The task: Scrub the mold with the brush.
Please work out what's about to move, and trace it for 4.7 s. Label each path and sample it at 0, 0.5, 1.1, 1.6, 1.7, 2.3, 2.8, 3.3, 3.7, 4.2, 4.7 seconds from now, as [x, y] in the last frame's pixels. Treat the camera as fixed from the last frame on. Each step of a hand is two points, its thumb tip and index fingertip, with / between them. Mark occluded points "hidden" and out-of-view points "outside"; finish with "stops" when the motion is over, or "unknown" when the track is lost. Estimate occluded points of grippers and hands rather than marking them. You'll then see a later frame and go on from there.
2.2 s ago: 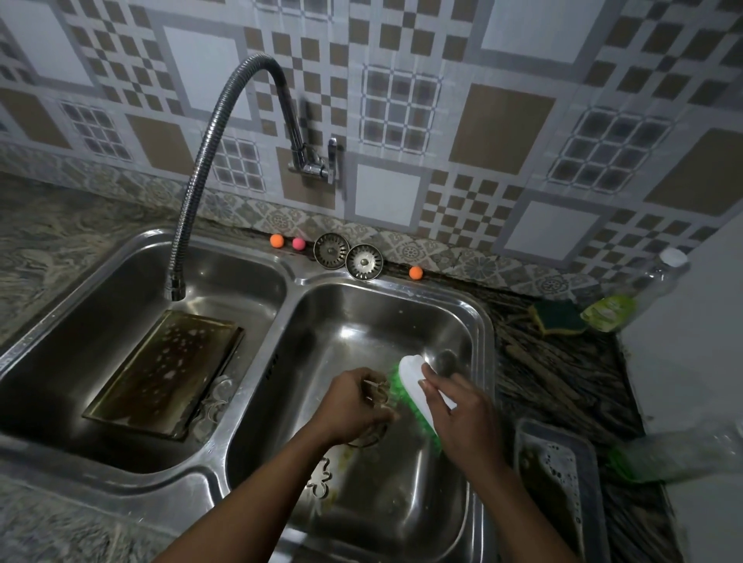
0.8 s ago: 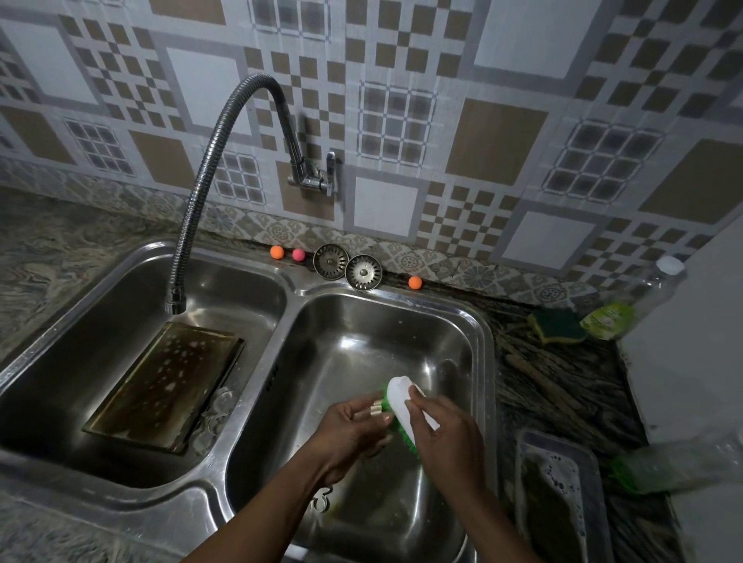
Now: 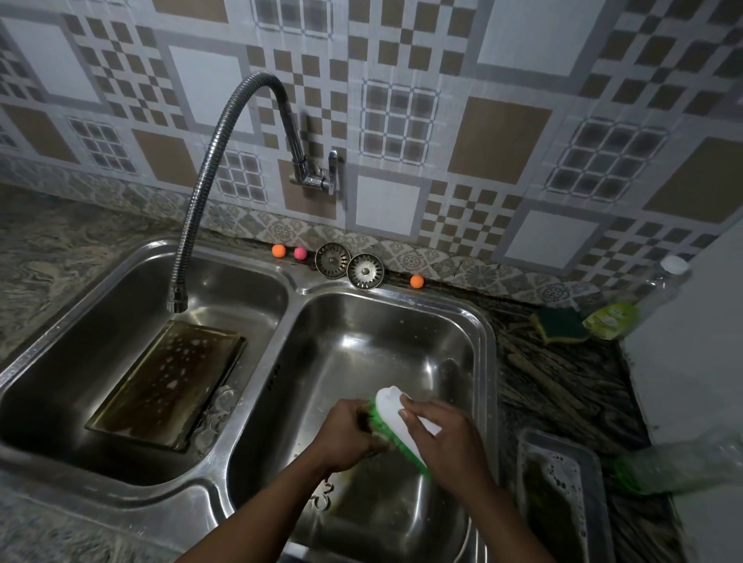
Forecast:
white scrub brush with green bristles: [399, 425] [411, 425] [403, 423] [397, 410] [397, 405] [394, 411] [405, 406] [399, 415] [405, 415] [390, 433] [434, 404]
small metal cookie mold: [370, 423] [374, 420] [380, 427] [382, 423] [382, 417] [375, 424] [381, 421] [371, 429] [331, 378] hidden hidden
left hand: [385, 449]/[390, 426] [392, 442]/[389, 404] [385, 409]/[394, 408] [387, 414]/[398, 415] [386, 409]/[394, 407] [377, 413]/[386, 405] [379, 412]/[389, 410] [387, 441]/[394, 418] [338, 390]/[332, 361] [206, 439]/[202, 433] [323, 398]/[313, 379]
right hand: [404, 414]/[402, 396] [415, 411]/[414, 395] [407, 407]/[405, 393] [404, 405]/[401, 390] [400, 406]/[399, 390] [399, 400]/[397, 390] [409, 395]/[409, 385] [403, 403]/[400, 390] [408, 403]/[406, 393] [389, 417]/[388, 409] [445, 391]/[443, 373]

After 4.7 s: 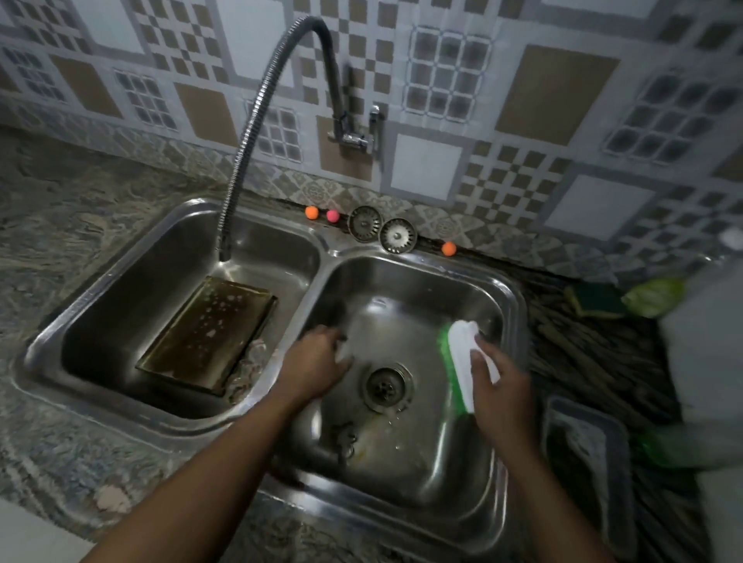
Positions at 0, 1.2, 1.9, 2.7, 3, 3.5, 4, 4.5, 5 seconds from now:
white scrub brush with green bristles: [463, 364] [477, 369] [447, 355] [447, 348] [452, 341] [435, 370] [441, 360] [433, 379] [441, 362]
figure-shaped metal cookie mold: [344, 440] [436, 367] [423, 355] [417, 353] [429, 367] [413, 353] stops
left hand: [352, 354]/[344, 336] [436, 379]/[445, 357] [425, 361]/[436, 344] [421, 351]/[436, 353] [428, 357]/[445, 363] [412, 350]/[430, 352] [411, 356]/[426, 343] [413, 358]/[428, 351] [411, 361]/[427, 354]
right hand: [475, 352]/[474, 335] [484, 354]/[485, 337] [456, 338]/[457, 331] [455, 339]/[455, 328] [461, 331]/[461, 321] [445, 356]/[445, 344] [449, 349]/[448, 336] [441, 366]/[440, 357] [448, 354]/[447, 343]

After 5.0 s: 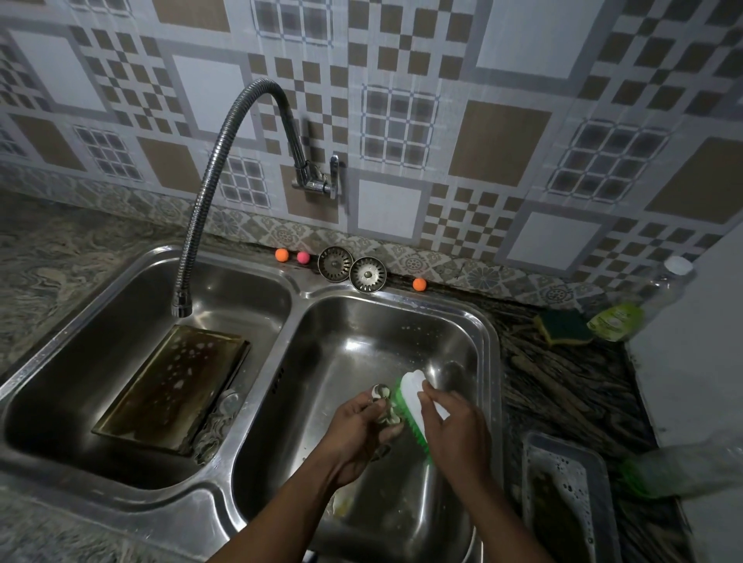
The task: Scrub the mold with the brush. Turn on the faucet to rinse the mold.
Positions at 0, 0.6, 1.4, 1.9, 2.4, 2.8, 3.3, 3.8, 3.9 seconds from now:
white scrub brush with green bristles: [413, 407] [392, 391] [373, 413] [494, 413] outside outside outside outside outside
figure-shaped metal cookie mold: [384, 405] [332, 374] [227, 402] hidden hidden hidden hidden hidden hidden
left hand: [386, 405]/[402, 397] [334, 359]/[343, 362] [237, 408]/[232, 404] [315, 400]/[307, 383] [410, 479]/[403, 461] [412, 500]/[403, 471] [393, 485]/[387, 471] [212, 409]/[219, 394] [191, 400]/[200, 383]
right hand: [422, 396]/[421, 384] [406, 382]/[404, 372] [384, 397]/[385, 385] [506, 397]/[507, 375] outside outside outside [274, 392]/[286, 385] [246, 355]/[257, 348]

